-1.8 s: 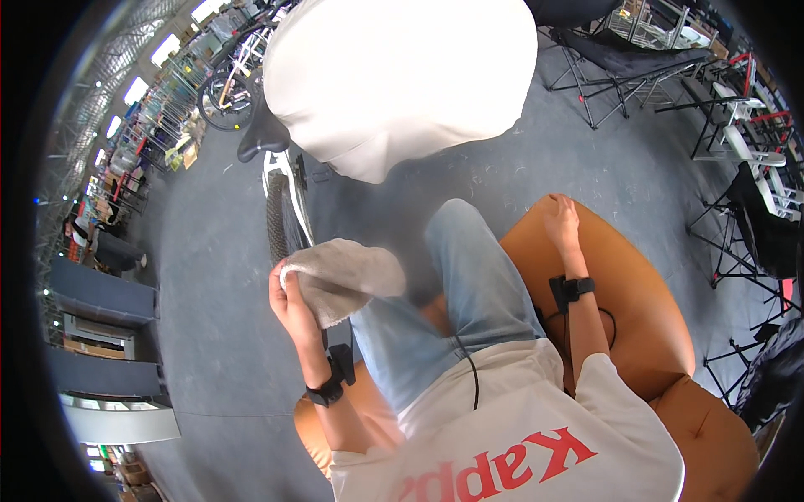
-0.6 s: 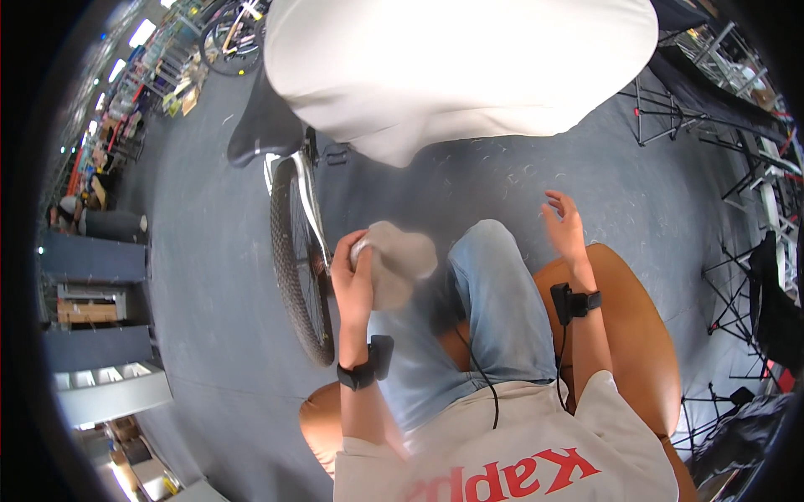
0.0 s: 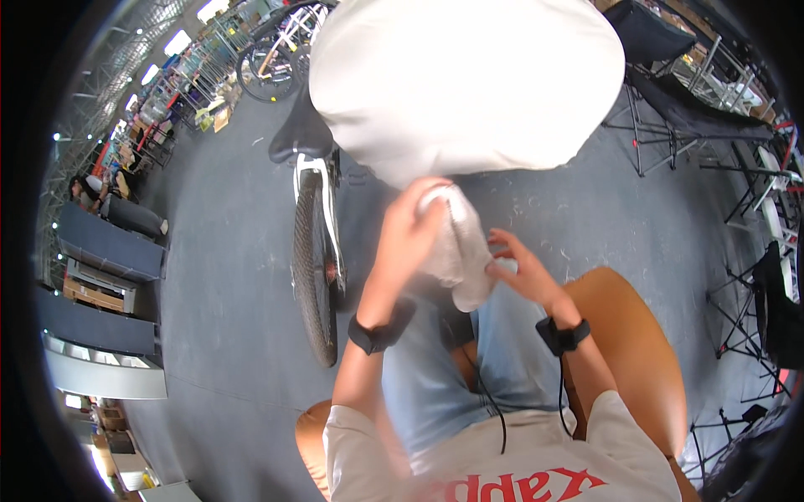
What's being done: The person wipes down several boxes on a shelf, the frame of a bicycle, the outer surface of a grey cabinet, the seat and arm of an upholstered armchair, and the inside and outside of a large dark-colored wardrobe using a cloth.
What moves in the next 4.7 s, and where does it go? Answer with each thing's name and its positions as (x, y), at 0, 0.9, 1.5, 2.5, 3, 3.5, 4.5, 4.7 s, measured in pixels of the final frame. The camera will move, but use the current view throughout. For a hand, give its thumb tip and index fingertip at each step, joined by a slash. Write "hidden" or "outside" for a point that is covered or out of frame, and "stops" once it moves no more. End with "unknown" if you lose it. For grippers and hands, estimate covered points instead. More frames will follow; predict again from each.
light grey cloth: (457, 245) outside outside (596, 18) (632, 52) (631, 51) (604, 1) outside
left hand: (440, 200)/(446, 186) outside (521, 1)/outside (582, 16)/(575, 10) (595, 31)/(584, 24) (599, 40)/(594, 33) outside outside
right hand: (494, 264)/(497, 228) outside (553, 15)/outside (613, 19)/(606, 25) (653, 66)/(653, 72) (656, 65)/(650, 60) (614, 2)/(615, 5) outside/(611, 2)

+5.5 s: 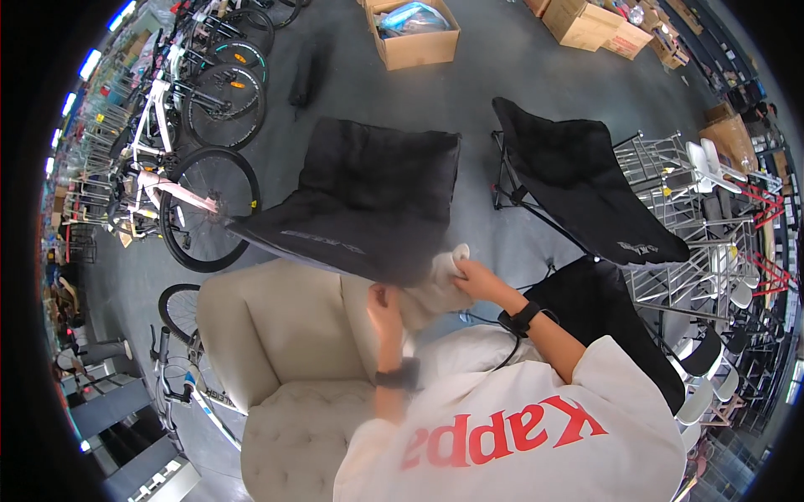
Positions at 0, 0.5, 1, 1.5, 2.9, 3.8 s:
light grey cloth: (433, 287) (437, 292) (435, 286) (441, 287) (426, 501) outside
left hand: (392, 287)/(387, 288) (396, 284)/(390, 286) (383, 300)/(386, 298) (386, 294)/(382, 291) (458, 494)/(454, 489) outside
right hand: (451, 280)/(455, 275) (439, 277)/(436, 272) (447, 258)/(443, 261) (452, 273)/(448, 275) outside outside

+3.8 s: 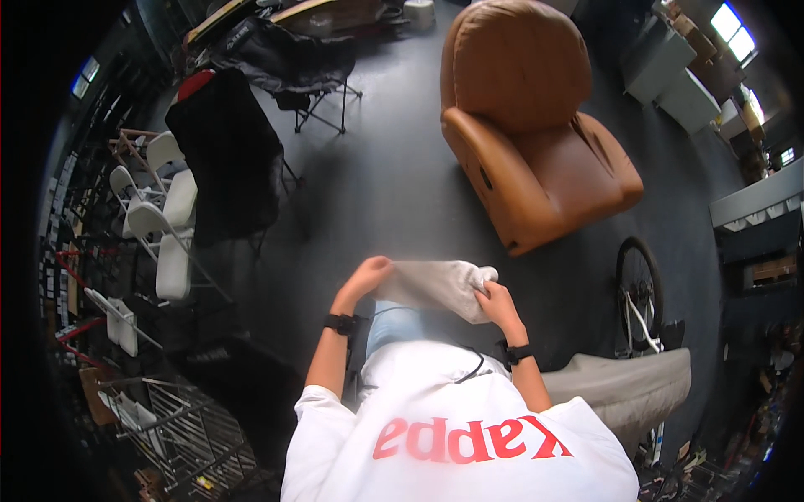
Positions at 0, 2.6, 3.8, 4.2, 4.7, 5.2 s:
light grey cloth: (437, 285) outside outside outside outside outside
left hand: (393, 267)/(395, 270) outside outside outside outside outside
right hand: (476, 292)/(485, 292) outside outside outside outside outside

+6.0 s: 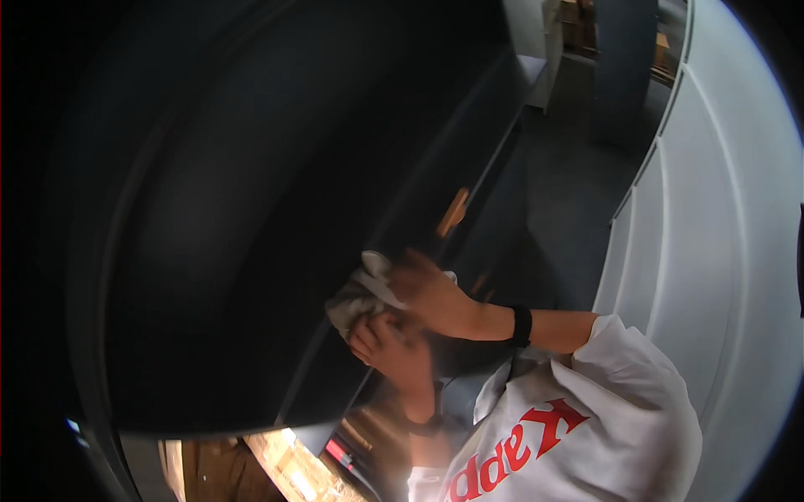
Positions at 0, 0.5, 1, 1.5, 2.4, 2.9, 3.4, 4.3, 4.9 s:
light grey cloth: (364, 295) (383, 256) (409, 276) (407, 268) (477, 306) (493, 317) (490, 340) (469, 368) (490, 388)
dark grey cabinet flap door with wooden handle: (425, 223) (425, 223) (425, 223) (440, 192) (469, 207) (476, 219) (469, 239) (448, 281) (453, 284)
left hand: (400, 324)/(391, 319) (412, 290)/(409, 289) (396, 326)/(395, 326) (364, 355)/(362, 351) (473, 352)/(437, 315) (491, 361)/(472, 323) (490, 377)/(475, 346) (483, 398)/(467, 367) (479, 453)/(469, 421)
right hand: (401, 309)/(391, 291) (427, 281)/(415, 258) (482, 202)/(480, 225) (493, 164)/(488, 183) (563, 216)/(563, 235) (574, 235)/(576, 254) (576, 255)/(575, 273) (590, 250)/(579, 259) (603, 248)/(590, 253)

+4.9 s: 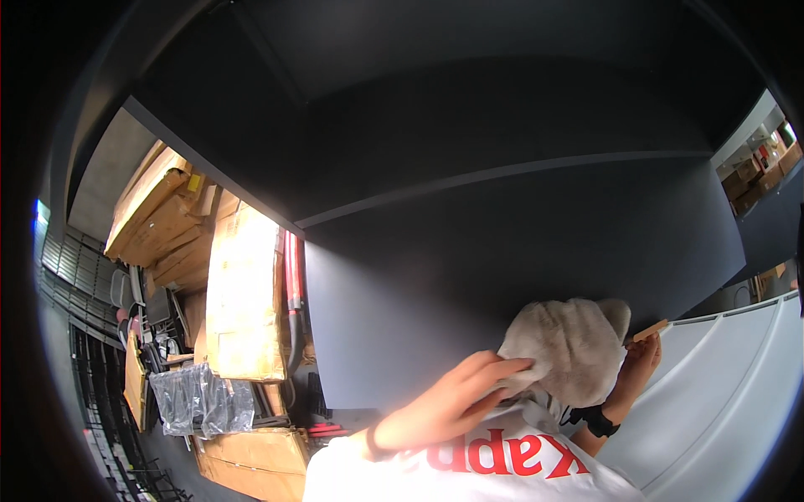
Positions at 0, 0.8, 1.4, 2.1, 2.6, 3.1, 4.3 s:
light grey cloth: (568, 348) (514, 342) (522, 340) (539, 344) (526, 308) (500, 299) (382, 213)
dark grey cabinet flap door with wooden handle: (540, 251) (554, 241) (572, 241) (577, 241) (542, 217) (512, 214) (537, 203)
left hand: (502, 396)/(529, 362) (453, 328)/(456, 301) (475, 317)/(474, 296) (499, 323)/(503, 305) (496, 298)/(496, 278) (484, 294)/(482, 270) (320, 243)/(301, 220)
right hand: (656, 333)/(645, 327) (614, 326)/(605, 320) (613, 330)/(604, 326) (604, 326)/(597, 317) (558, 288)/(552, 278) (544, 265)/(537, 259) (428, 220)/(428, 208)

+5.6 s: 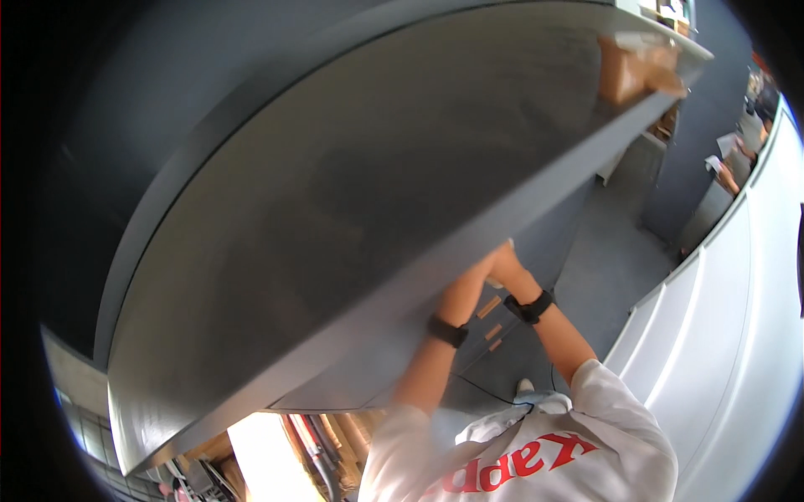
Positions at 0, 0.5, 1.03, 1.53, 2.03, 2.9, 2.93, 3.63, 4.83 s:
light grey cloth: hidden (532, 233) (443, 312) (293, 401) (305, 394) (455, 236) (469, 226) hidden (489, 252)
left hand: (490, 246)/(479, 237) (516, 235)/(509, 226) (409, 315)/(391, 306) (304, 405)/(283, 397) (321, 397)/(282, 393) (476, 282)/(434, 259) (490, 275)/(449, 251) (584, 162)/(564, 150) (465, 253)/(457, 236)
right hand: (468, 243)/(467, 229) (490, 224)/(490, 214) (394, 325)/(391, 310) (291, 420)/(276, 405) (299, 411)/(286, 398) (434, 280)/(429, 259) (451, 269)/(447, 247) (545, 174)/(546, 150) (652, 259)/(655, 237)

